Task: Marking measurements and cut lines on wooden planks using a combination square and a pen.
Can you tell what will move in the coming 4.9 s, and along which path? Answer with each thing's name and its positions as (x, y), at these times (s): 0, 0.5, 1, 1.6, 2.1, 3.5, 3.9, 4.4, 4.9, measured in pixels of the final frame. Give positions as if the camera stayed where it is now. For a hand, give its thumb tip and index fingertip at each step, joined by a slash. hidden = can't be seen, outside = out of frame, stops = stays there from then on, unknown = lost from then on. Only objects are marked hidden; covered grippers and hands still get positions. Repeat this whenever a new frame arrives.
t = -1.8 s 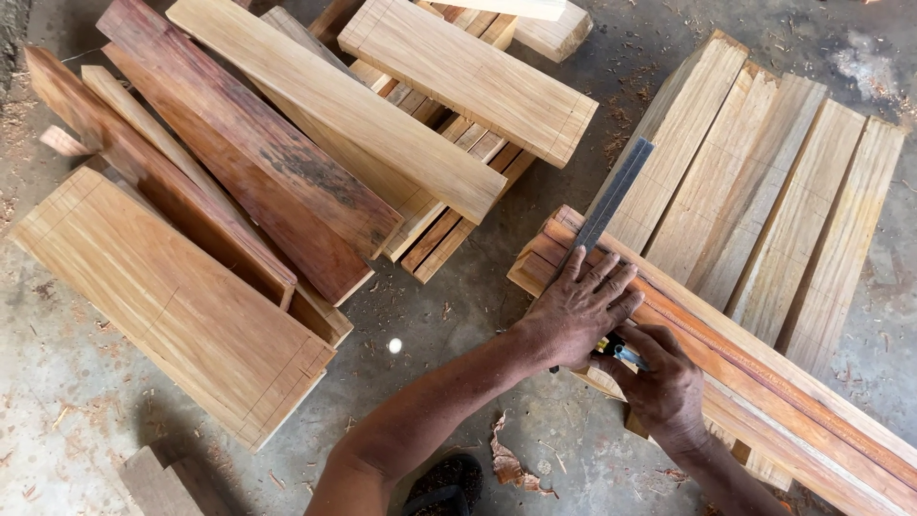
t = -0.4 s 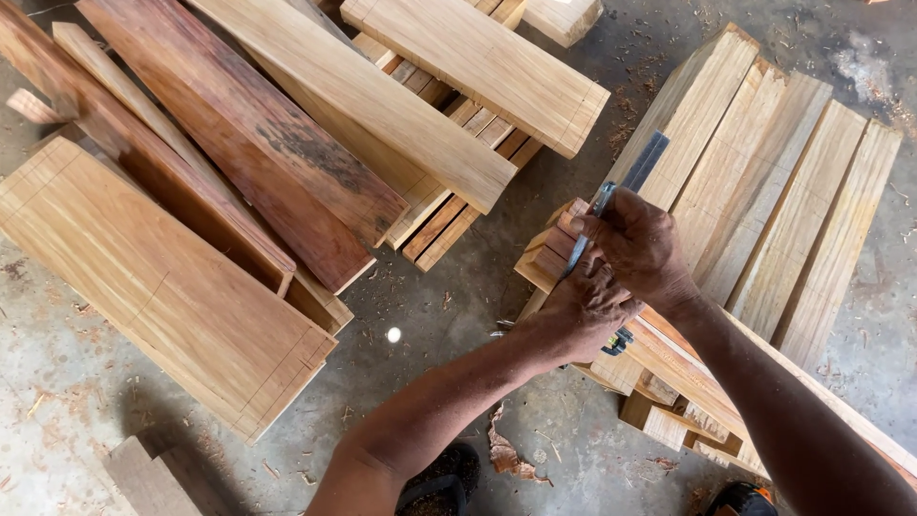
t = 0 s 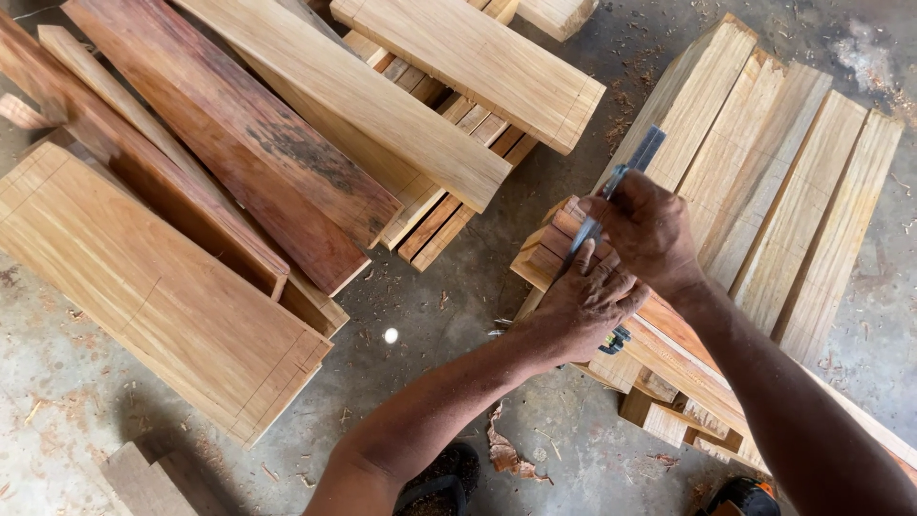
metal combination square: (592, 229) (595, 230) (594, 218) (603, 213) (594, 216) (597, 213) (596, 222) (607, 208) (616, 229)
blue pen: (596, 212) (599, 198) (606, 257) (618, 339) (613, 341) (622, 208) (595, 201) (564, 248) outside
left hand: (603, 328)/(648, 274) (611, 320)/(646, 281) (618, 310)/(633, 294) (594, 341)/(643, 282) (590, 337)/(635, 287) (597, 324)/(644, 286) (610, 316)/(648, 279) (608, 312)/(653, 273) (628, 316)/(648, 270)
right hand: (591, 199)/(603, 210) (595, 192)/(599, 202) (593, 265)/(591, 260) (593, 356)/(615, 313) (592, 356)/(609, 313) (620, 214)/(614, 202) (585, 198)/(601, 202) (567, 234)/(566, 232) (912, 251)/(903, 230)

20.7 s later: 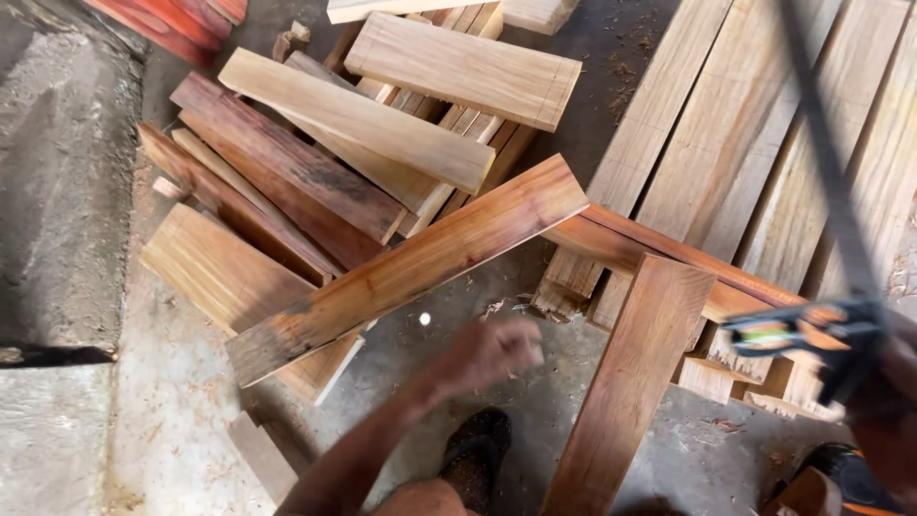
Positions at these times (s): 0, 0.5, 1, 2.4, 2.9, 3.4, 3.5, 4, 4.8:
metal combination square: (853, 272) (519, 213) (526, 203) (525, 202) (521, 194) (523, 195) (522, 194) (527, 204) (790, 165)
blue pen: hidden (598, 267) (601, 259) (670, 243) (569, 186) (604, 239) (616, 234) (593, 261) (803, 250)
orange-brown plank with dark stained end: (408, 269) (408, 269) (430, 278) (422, 272) (407, 274) (403, 278) (401, 280) (397, 276) (150, 201)
left hand: (531, 361)/(531, 343) (523, 287)/(505, 206) (532, 283)/(533, 221) (523, 277)/(532, 225) (531, 275)/(534, 224) (533, 276)/(533, 221) (531, 276)/(532, 222) (507, 300)/(497, 258) (196, 241)/(153, 190)
right hand: (859, 338)/(825, 317) (562, 262)/(549, 246) (569, 252)/(560, 234) (659, 219)/(635, 229) (546, 183)/(537, 171) (585, 243)/(578, 238) (589, 245)/(592, 255) (571, 243)/(562, 249) (805, 211)/(783, 227)

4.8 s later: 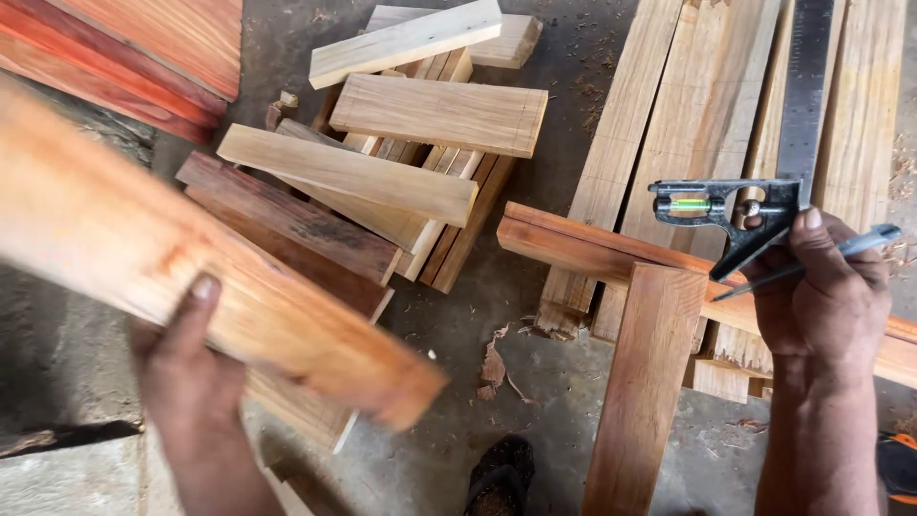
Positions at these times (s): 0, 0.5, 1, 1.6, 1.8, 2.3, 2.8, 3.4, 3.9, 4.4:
metal combination square: (785, 179) (790, 202) (739, 209) (551, 276) (452, 295) (386, 354) (475, 273) (482, 282) (479, 276) (478, 269)
blue pen: (810, 261) (810, 285) (767, 289) (606, 368) (594, 376) (569, 212) (549, 236) (593, 316) (596, 326) (567, 299)
orange-brown plank with dark stained end: (186, 258) (393, 327) (402, 316) (399, 323) (399, 323) (403, 322) (380, 336) (388, 337) (386, 331) (382, 325)
left hand: (226, 290)/(188, 247) (388, 351)/(376, 319) (392, 348)/(380, 318) (524, 343)/(521, 310) (421, 347)/(415, 315) (367, 379)/(367, 358) (469, 285)/(462, 278) (492, 289)/(481, 275) (490, 284)/(481, 273) (487, 276)/(479, 268)
right hand: (806, 222)/(787, 239) (811, 241)/(781, 241) (767, 247)/(746, 242) (586, 343)/(560, 324) (563, 357)/(537, 323) (550, 236)/(546, 208) (533, 255)/(527, 226) (564, 323)/(557, 309) (583, 317)/(564, 321) (556, 296)/(553, 283)

